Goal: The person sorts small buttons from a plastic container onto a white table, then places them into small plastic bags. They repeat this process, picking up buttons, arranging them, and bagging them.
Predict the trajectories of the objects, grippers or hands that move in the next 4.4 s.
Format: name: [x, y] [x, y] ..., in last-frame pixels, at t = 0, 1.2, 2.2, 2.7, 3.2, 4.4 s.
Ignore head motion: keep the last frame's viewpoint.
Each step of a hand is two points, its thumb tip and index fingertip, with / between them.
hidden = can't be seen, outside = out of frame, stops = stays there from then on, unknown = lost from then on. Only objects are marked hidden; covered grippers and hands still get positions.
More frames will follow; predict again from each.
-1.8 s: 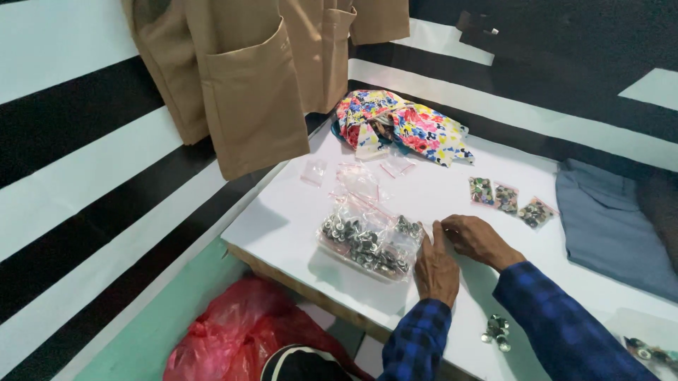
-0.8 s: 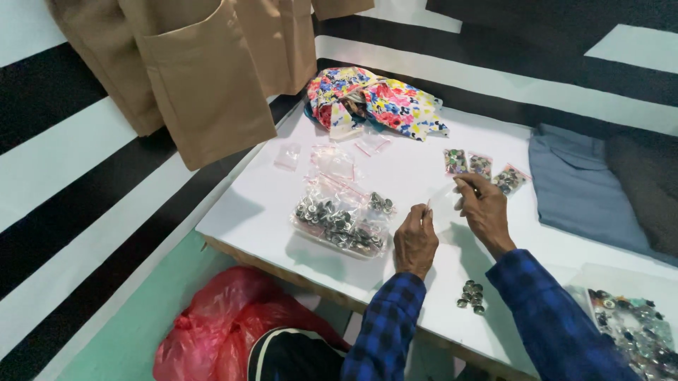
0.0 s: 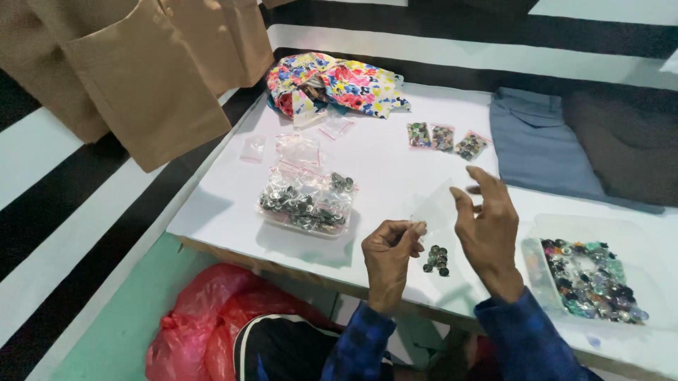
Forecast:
small clear zip bag: [434, 208] [426, 241] [434, 240] [433, 226] [438, 243] [444, 252]
left hand: [423, 225]/[419, 225] [447, 264]/[449, 260] [434, 262]/[436, 261] [421, 253]/[427, 242] [422, 263]/[431, 244] [437, 259]/[437, 260]
right hand: [458, 188]/[461, 180] [452, 265]/[454, 249] [448, 264]/[453, 256] [461, 265]/[435, 244] [447, 276]/[436, 254] [465, 261]/[452, 251]

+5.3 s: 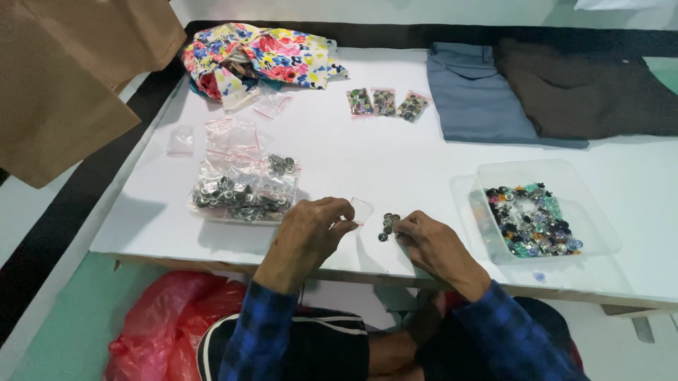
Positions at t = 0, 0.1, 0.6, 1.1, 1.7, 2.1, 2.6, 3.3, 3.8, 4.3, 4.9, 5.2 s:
small clear zip bag: [359, 212] [359, 210] [366, 216] [358, 218] [363, 214] [367, 216] [360, 215] [366, 216] [363, 213] [364, 213] [373, 220] [369, 215]
pinch of metal buttons: [397, 229] [398, 229] [371, 208] hidden hidden hidden hidden hidden hidden hidden hidden hidden
pinch of metal buttons: [388, 219] [388, 219] [388, 219] [388, 219] [388, 219] [388, 219] [388, 219] [392, 202] hidden hidden hidden hidden
pinch of metal buttons: [385, 235] [385, 235] [385, 235] [385, 235] [385, 235] [385, 235] [385, 235] [385, 235] [385, 235] [385, 240] [370, 214] hidden
left hand: [352, 226]/[350, 224] [351, 224]/[349, 221] [358, 226]/[359, 223] [350, 225]/[348, 222] [356, 226]/[355, 223] [358, 225]/[357, 221] [351, 224]/[350, 220] [359, 223]/[358, 220] [353, 222]/[352, 219] [357, 222]/[356, 218] [369, 225]/[366, 221] [366, 220]/[363, 218]
right hand: [401, 239]/[395, 231] [401, 238]/[395, 231] [378, 213]/[367, 207] [396, 211]/[389, 203] [403, 225]/[400, 215] [393, 215]/[387, 202] [392, 207]/[387, 203] [395, 202]/[387, 201] [387, 217]/[382, 208] [391, 243]/[383, 235] [379, 217]/[370, 212] [374, 228]/[368, 182]

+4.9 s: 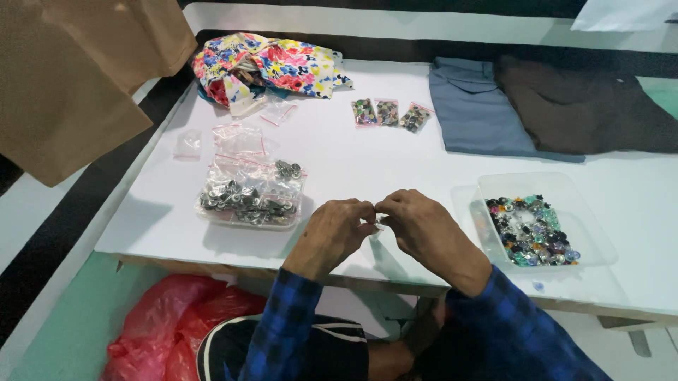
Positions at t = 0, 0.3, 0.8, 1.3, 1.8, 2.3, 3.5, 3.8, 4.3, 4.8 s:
small clear zip bag: [378, 223] [375, 218] [377, 223] [374, 224] [381, 210] [313, 192] [335, 195] [337, 201] [338, 201] [305, 187]
left hand: [374, 228]/[372, 224] [372, 224]/[369, 221] [377, 219]/[368, 188] [368, 214]/[362, 213] [378, 231]/[366, 217] [303, 206]/[300, 207] [334, 211]/[325, 209] [334, 215]/[327, 211] [346, 216]/[334, 212] [298, 204]/[290, 199]
right hand: [384, 221]/[376, 216] [380, 231]/[375, 185] [385, 221]/[375, 180] [377, 214]/[367, 205] [386, 196]/[376, 191] [321, 170]/[321, 164] [341, 172]/[337, 171] [347, 176]/[340, 174] [344, 174]/[339, 172] [312, 157]/[311, 159]

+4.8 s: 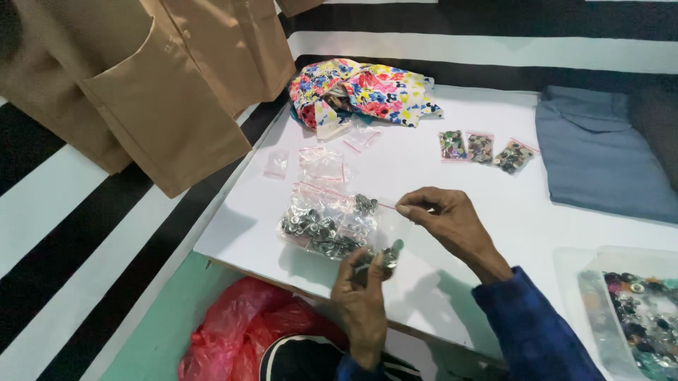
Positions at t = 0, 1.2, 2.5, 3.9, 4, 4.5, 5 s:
small clear zip bag: [387, 238] [332, 212] [337, 215] [333, 209] [335, 210] [327, 215] [327, 213]
left hand: [378, 256]/[370, 247] [335, 227]/[327, 222] [326, 199]/[319, 192] [326, 229]/[325, 230] [330, 234]/[330, 236] [340, 235]/[336, 248] [344, 239]/[335, 226]
right hand: [399, 208]/[397, 209] [336, 193]/[337, 186] [338, 191]/[337, 185] [340, 191]/[339, 182] [341, 194]/[339, 186] [344, 194]/[338, 187] [339, 198]/[332, 188]

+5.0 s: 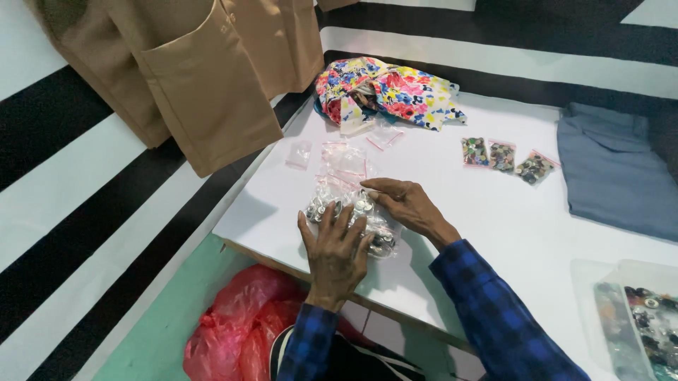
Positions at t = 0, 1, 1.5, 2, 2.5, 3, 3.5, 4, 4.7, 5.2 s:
small clear zip bag: [356, 205] [356, 208] [364, 212] stops
left hand: [373, 232]/[365, 219] [372, 236]/[363, 217] [372, 237]/[362, 214] [363, 236]/[362, 217] [358, 231]/[359, 214] [377, 243]/[375, 227] [450, 276]/[453, 263] [458, 280]/[460, 262] [660, 331]/outside [602, 305]/[619, 300]
right hand: [369, 192]/[361, 182] [367, 205]/[363, 190] [374, 194]/[369, 180] [373, 202]/[364, 191] [383, 191]/[369, 183] [404, 187]/[394, 180] [463, 224]/[457, 229] [471, 259]/[469, 252] outside [675, 321]/[661, 304]

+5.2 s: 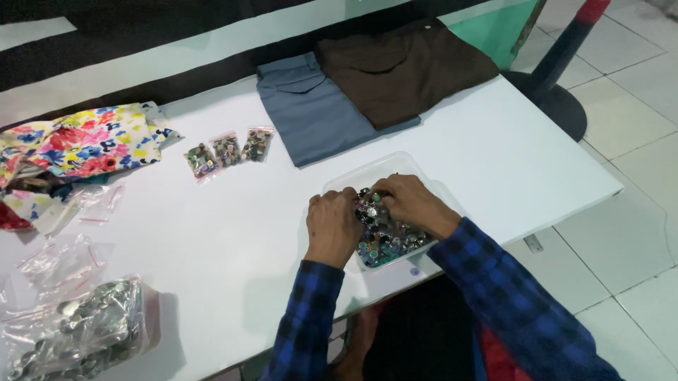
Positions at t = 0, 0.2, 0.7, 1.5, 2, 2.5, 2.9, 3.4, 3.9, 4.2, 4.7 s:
left hand: [344, 218]/[352, 206] [349, 218]/[354, 206] [347, 213]/[354, 203] [369, 210]/[364, 195] [365, 205]/[361, 201] [360, 201]/[362, 196] [350, 199]/[353, 194] stops
right hand: [380, 198]/[372, 190] [381, 187]/[375, 177] [379, 209]/[370, 195] [374, 200]/[369, 193] [377, 198]/[371, 190] [383, 204]/[372, 196] [372, 210]/[368, 199] [381, 238]/[380, 246] [412, 234]/[402, 243] [399, 195]/[383, 208] [384, 195]/[373, 192]

